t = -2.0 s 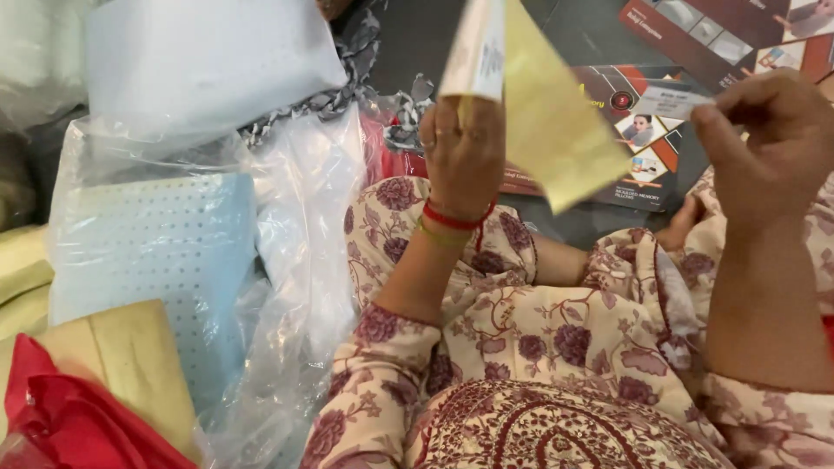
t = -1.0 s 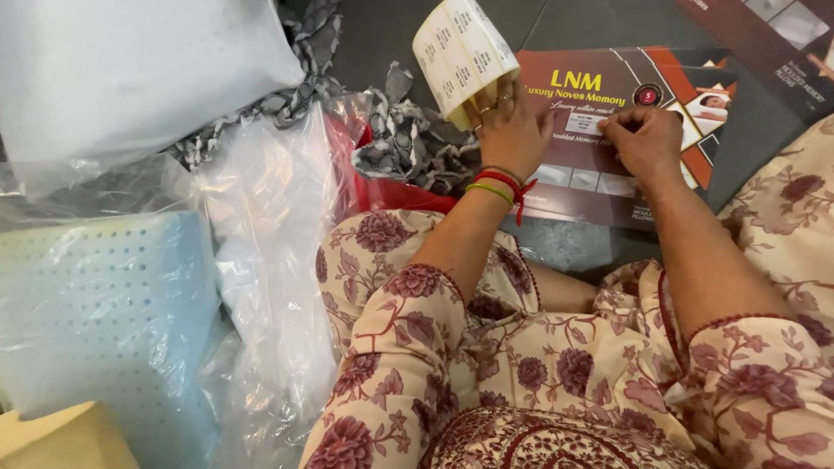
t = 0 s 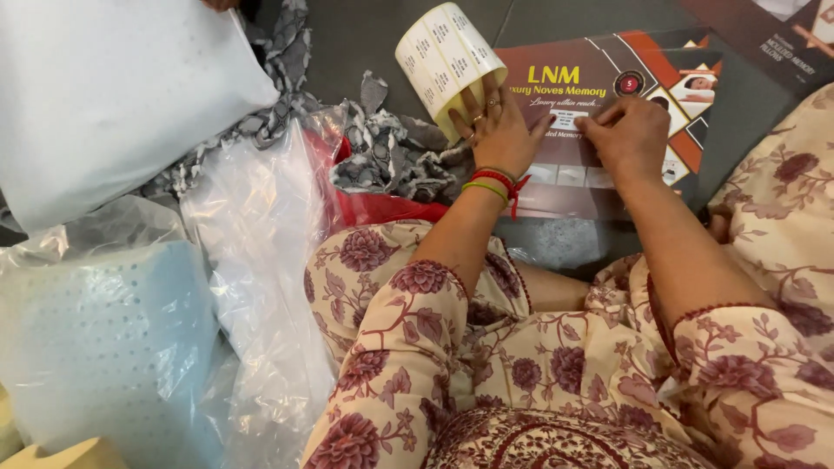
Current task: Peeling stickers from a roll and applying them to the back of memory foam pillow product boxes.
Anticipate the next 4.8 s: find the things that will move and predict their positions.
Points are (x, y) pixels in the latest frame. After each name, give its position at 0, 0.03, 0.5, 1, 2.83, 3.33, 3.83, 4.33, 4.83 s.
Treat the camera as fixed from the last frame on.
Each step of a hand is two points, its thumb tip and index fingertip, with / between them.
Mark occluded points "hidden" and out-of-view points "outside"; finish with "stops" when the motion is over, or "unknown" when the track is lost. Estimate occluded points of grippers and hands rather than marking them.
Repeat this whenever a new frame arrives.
roll of white labels on yellow backing: (450, 63) (450, 66) (448, 63) (446, 63) (619, 54) (639, 52) (634, 68) (363, 27) (476, 80)
maroon LNM pillow card: (573, 130) (573, 130) (573, 130) (588, 123) (763, 12) stops
left hand: (552, 118)/(498, 78) (551, 118)/(497, 77) (548, 119)/(492, 76) (549, 112)/(491, 73) (558, 104)/(543, 19) (572, 116)/(554, 29) (574, 119)/(559, 32) (336, 52)/(291, 23) (543, 105)/(538, 103)
right hand: (580, 122)/(599, 124) (580, 123)/(602, 127) (582, 118)/(613, 124) (669, 113)/(713, 94) outside (707, 66)/(695, 48) (703, 69)/(708, 59) (568, 176)/(593, 81) (608, 126)/(630, 96)

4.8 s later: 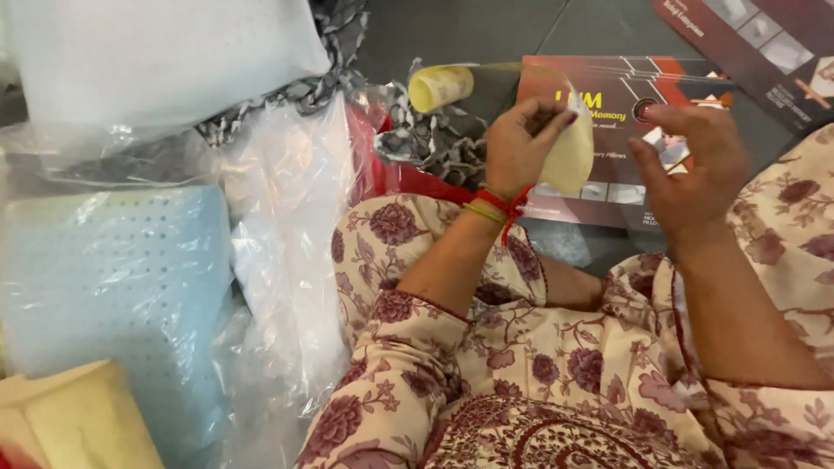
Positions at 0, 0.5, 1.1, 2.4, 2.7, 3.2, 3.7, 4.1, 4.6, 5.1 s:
roll of white labels on yellow backing: (502, 81) (523, 73) (515, 80) (545, 84) (541, 85) (524, 68) (456, 90) (463, 102) stops
small white sticker: hidden hidden hidden (621, 118) (622, 123) (621, 114) (575, 152) (569, 151) stops
left hand: (563, 114)/(558, 111) (581, 152)/(589, 136) (580, 154)/(591, 143) (561, 155)/(598, 127) (564, 161)/(606, 130) (545, 135)/(571, 113) (523, 133)/(503, 86) (550, 141)/(516, 93) (560, 146)/(524, 104) (561, 145)/(520, 98)
right hand: (627, 140)/(653, 113) (602, 143)/(613, 133) (608, 144)/(613, 137) (615, 142)/(625, 136) (653, 118)/(672, 94) (638, 129)/(647, 129) (589, 154)/(597, 151) (581, 153)/(594, 149) (581, 149)/(593, 145) (579, 146)/(596, 147)

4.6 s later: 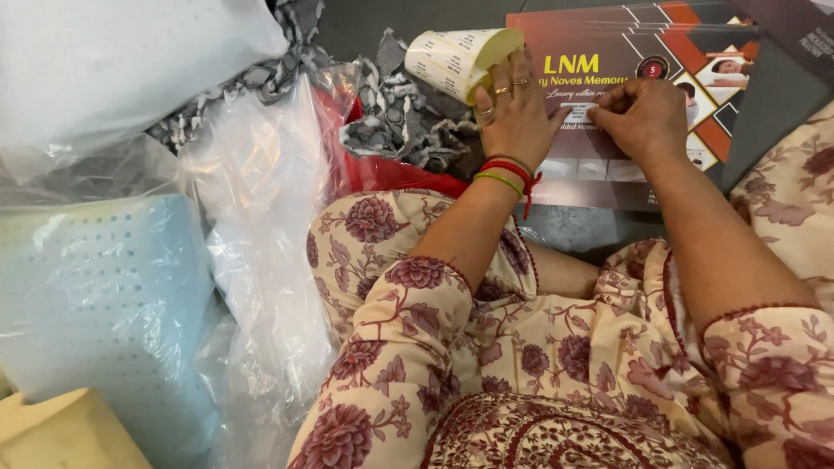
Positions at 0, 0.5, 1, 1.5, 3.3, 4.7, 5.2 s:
roll of white labels on yellow backing: (459, 63) (455, 60) (458, 58) (454, 57) (437, 56) (447, 77) outside
maroon LNM pillow card: (801, 21) (801, 21) (801, 21) (801, 21) hidden outside outside
maroon LNM pillow card: (584, 117) (584, 117) (584, 117) (584, 117) (584, 117) (584, 117) (598, 52)
left hand: (566, 110)/(526, 63) (568, 109)/(521, 56) (576, 110)/(519, 49) (548, 108)/(511, 49) (514, 86)/(500, 57) (515, 109)/(505, 99) (493, 34)/(490, 30)
right hand: (591, 113)/(604, 107) (589, 109)/(609, 109) (591, 117)/(629, 112) (699, 102)/(754, 76) unknown

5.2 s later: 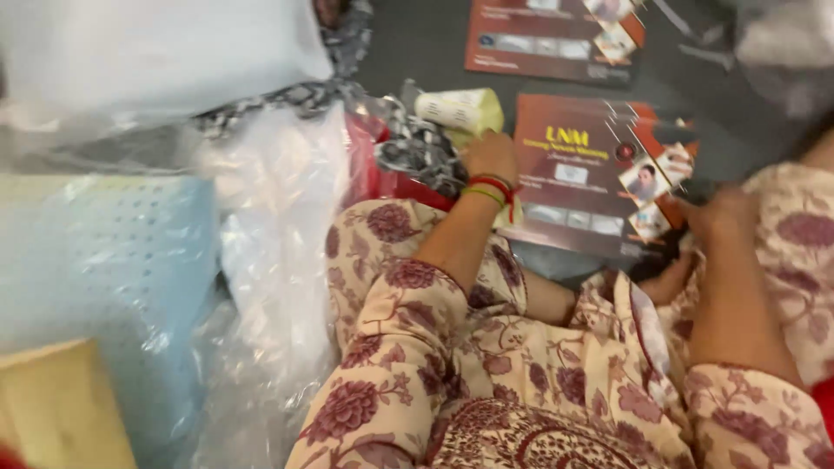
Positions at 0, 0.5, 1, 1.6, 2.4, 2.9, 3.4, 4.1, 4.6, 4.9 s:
roll of white labels on yellow backing: (459, 111) (481, 136) (441, 132) (489, 131) (586, 202) (571, 197) (561, 192) (588, 215) (583, 196) (603, 235)
maroon LNM pillow card: (580, 176) hidden hidden (618, 59) (589, 106) stops
small white sticker: (571, 173) hidden hidden (624, 40) hidden hidden hidden hidden hidden hidden
left hand: (505, 150)/(502, 148) (528, 167)/(526, 143) (442, 162)/(419, 123) (493, 154)/(473, 116) (592, 215)/(563, 167) (608, 238)/(607, 215) (607, 243)/(606, 231) (609, 243)/(607, 180) (596, 234)/(622, 204) (608, 253)/(633, 219)

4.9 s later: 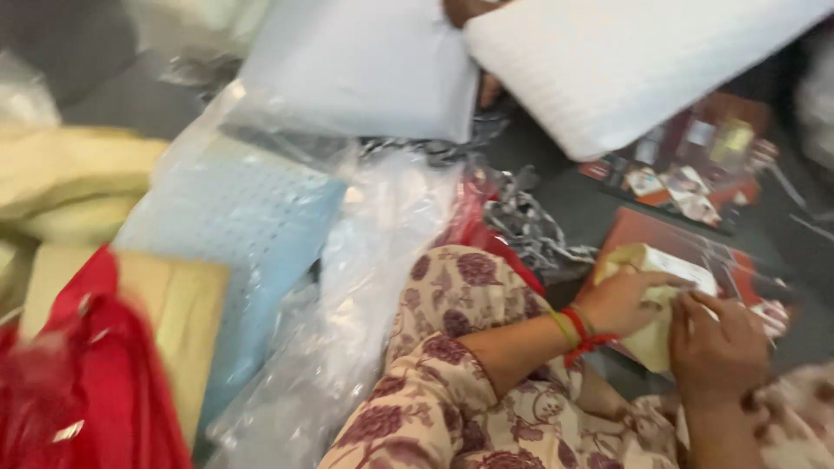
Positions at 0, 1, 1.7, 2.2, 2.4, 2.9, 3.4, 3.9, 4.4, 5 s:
roll of white labels on yellow backing: (655, 289) (672, 308) (565, 148) (563, 174) (580, 182) (594, 186) (590, 188) (591, 189) (565, 168) (577, 166)
maroon LNM pillow card: (678, 280) (678, 280) (678, 280) (678, 280) (678, 280) (678, 280) (678, 280) (678, 280) (644, 275) (684, 294)
small white sticker: hidden (704, 299) (725, 269) (644, 276) (640, 279) (643, 277) (644, 276) (645, 278) (627, 271) (699, 294)
left hand: (657, 311)/(690, 284) (654, 311)/(688, 284) (581, 200)/(578, 161) (614, 258)/(593, 215) (625, 268)/(602, 220) (629, 272)/(604, 227) (631, 270)/(597, 233) (631, 272)/(601, 223) (608, 254)/(573, 209) (620, 188)/(574, 161)
right hand: (685, 304)/(691, 305) (702, 309)/(714, 311) (753, 279)/(763, 281) (657, 285)/(662, 286) (653, 285)/(660, 286) (655, 283)/(664, 284) (652, 283)/(673, 285) (653, 282)/(694, 284) (689, 287)/(734, 282) (584, 163)/(624, 161)

